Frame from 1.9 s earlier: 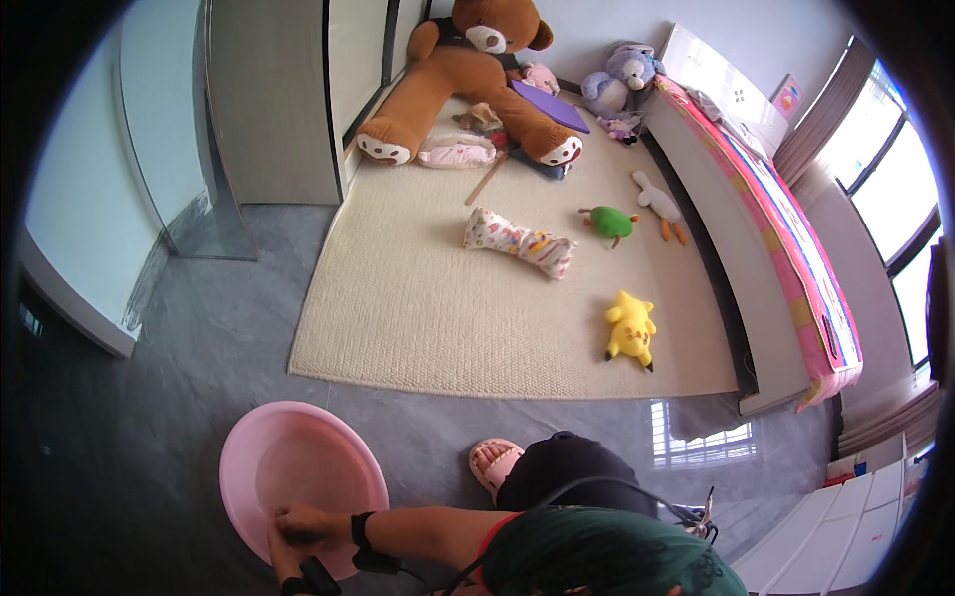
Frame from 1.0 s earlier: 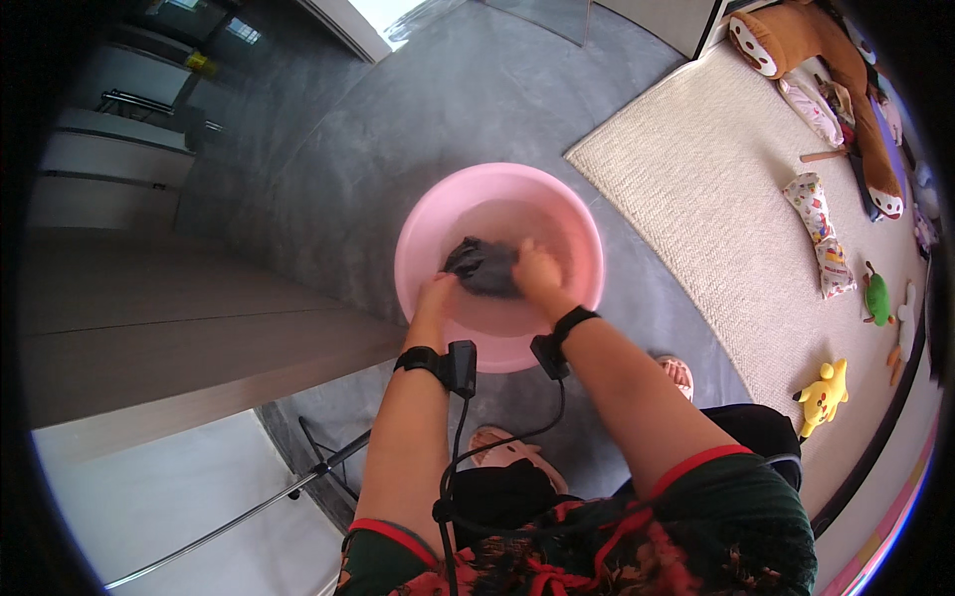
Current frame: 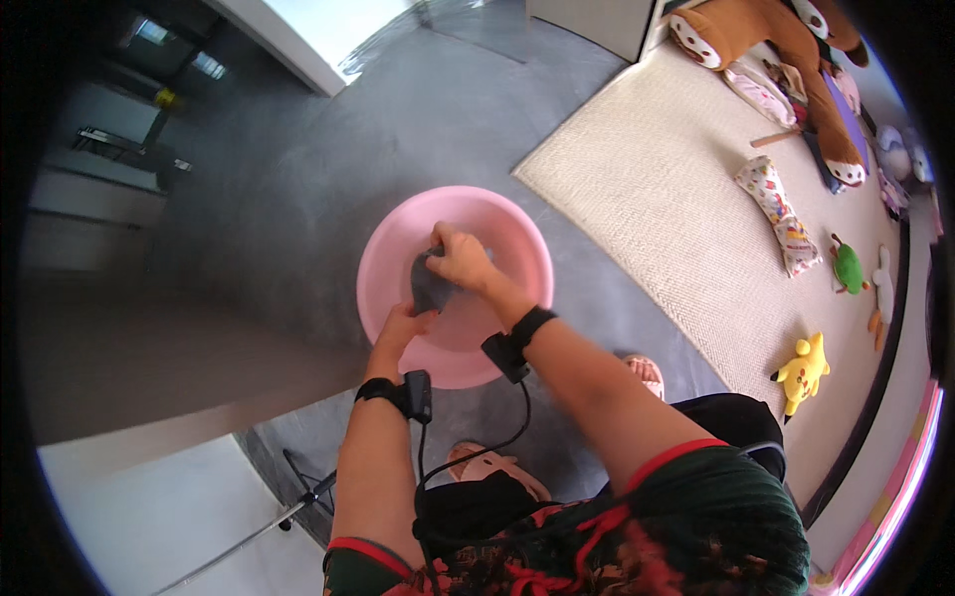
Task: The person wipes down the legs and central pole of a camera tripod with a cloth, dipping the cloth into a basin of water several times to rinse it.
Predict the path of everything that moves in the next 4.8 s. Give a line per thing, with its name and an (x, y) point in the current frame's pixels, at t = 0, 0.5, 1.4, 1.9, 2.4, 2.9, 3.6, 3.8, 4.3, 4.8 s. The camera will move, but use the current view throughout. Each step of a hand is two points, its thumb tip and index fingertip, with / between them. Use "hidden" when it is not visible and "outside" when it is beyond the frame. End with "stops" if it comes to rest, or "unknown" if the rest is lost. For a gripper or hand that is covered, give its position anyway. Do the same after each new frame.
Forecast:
dark gray cloth: (428, 283) (423, 297) (445, 297) (422, 285) (454, 323) (410, 302) (449, 316) (453, 310) (436, 272) (459, 284)
left hand: (431, 307)/(433, 304) (382, 258)/(383, 255) (423, 296)/(413, 296) (414, 295)/(425, 290) (420, 305)/(412, 308) (392, 309)/(406, 303) (427, 321)/(425, 307) (434, 317)/(435, 295) (428, 319)/(413, 306) (442, 341)/(438, 325)
right hand: (432, 262)/(439, 246) (448, 301)/(448, 291) (486, 292)/(488, 283) (404, 304)/(406, 300) (485, 304)/(487, 298) (378, 321)/(378, 318) (479, 312)/(476, 304) (433, 303)/(430, 297) (429, 220)/(432, 221) (496, 231)/(493, 221)

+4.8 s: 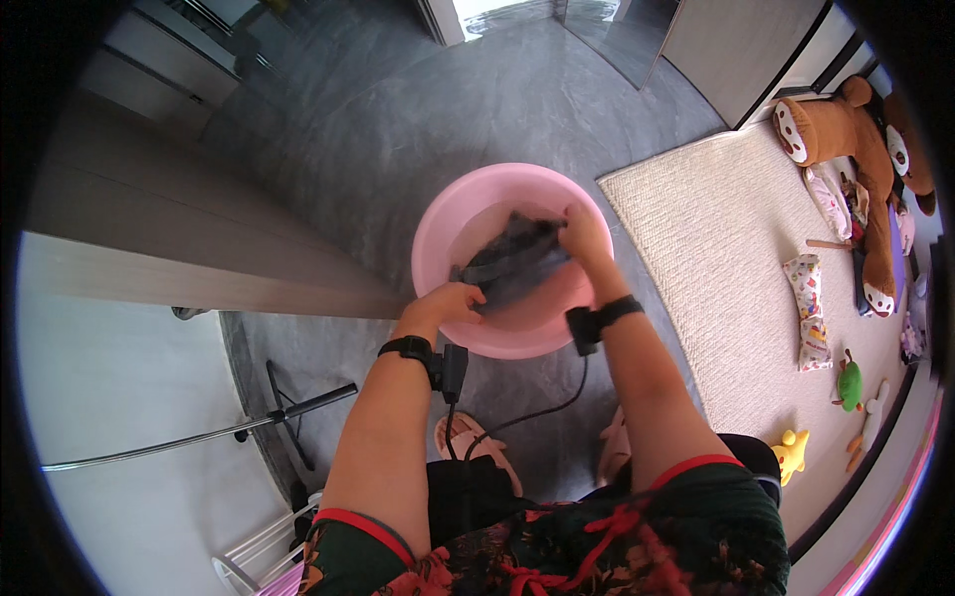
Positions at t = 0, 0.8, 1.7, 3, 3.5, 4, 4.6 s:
dark gray cloth: (512, 261) (518, 267) (500, 279) (435, 254) (463, 256) (465, 251) (468, 246)
left hand: (475, 308)/(477, 292) (471, 277)/(467, 283) (468, 262)/(459, 269) (437, 270)/(432, 255) (446, 236)/(468, 244) (433, 238)/(450, 234) (452, 237)/(466, 237)
right hand: (563, 225)/(563, 215) (501, 268)/(500, 266) (525, 280)/(526, 274) (444, 232)/(449, 232) (470, 219)/(468, 225) (440, 235)/(446, 241) (472, 227)/(469, 233)

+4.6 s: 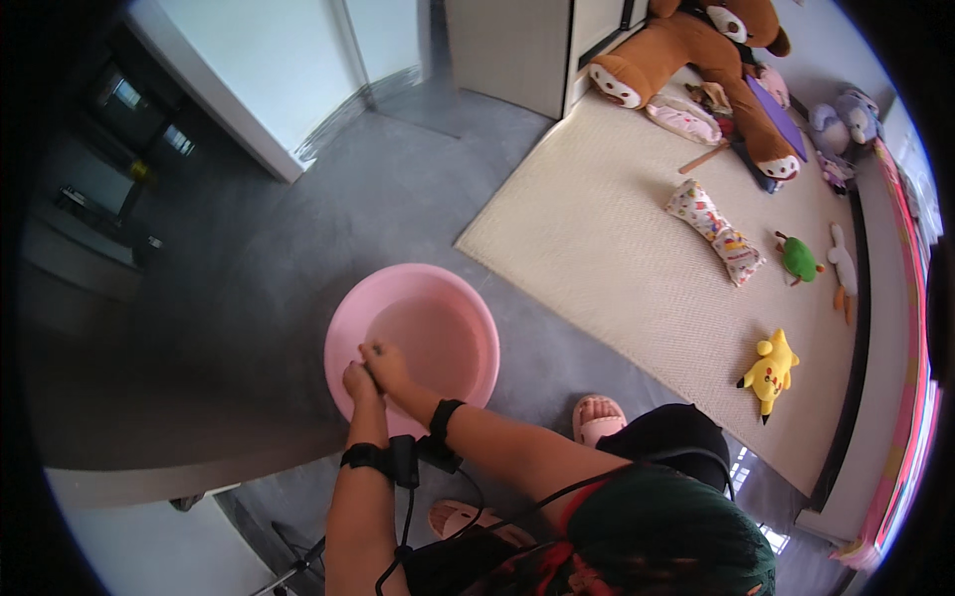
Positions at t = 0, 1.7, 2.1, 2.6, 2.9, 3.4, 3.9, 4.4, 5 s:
dark gray cloth: (375, 359) hidden (413, 382) (399, 389) (395, 386) (389, 381) (385, 377) (373, 357) (394, 366)
left hand: (360, 357)/(373, 351) (372, 355)/(384, 371) (396, 359)/(408, 376) (400, 384)/(408, 366) (421, 382)/(413, 386) (421, 377)/(417, 379) (395, 398)/(387, 393) (388, 366)/(382, 363) (398, 346)/(389, 340)
right hand: (367, 344)/(369, 348) (380, 336)/(378, 339) (396, 345)/(396, 348) (353, 363)/(349, 368) (362, 359)/(363, 366) (386, 349)/(391, 353) (366, 361)/(369, 344) (419, 359)/(418, 348) (390, 331)/(381, 329)

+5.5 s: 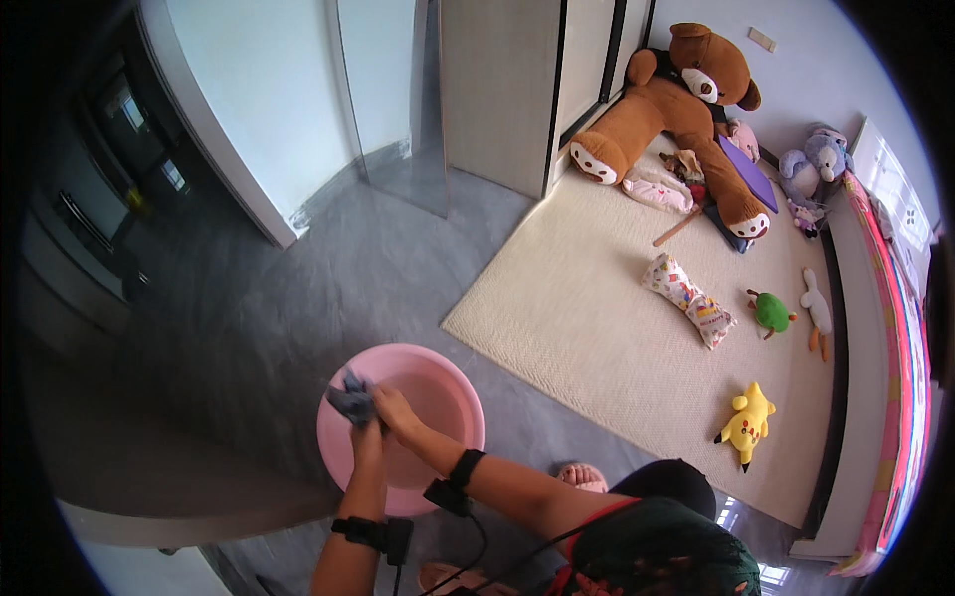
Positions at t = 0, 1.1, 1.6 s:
dark gray cloth: (354, 401) (360, 467) (260, 460)
left hand: (377, 404)/(378, 403) (373, 476)/(366, 471) (275, 512)/(273, 494)
right hand: (366, 382)/(363, 380) (331, 372)/(323, 354) unknown

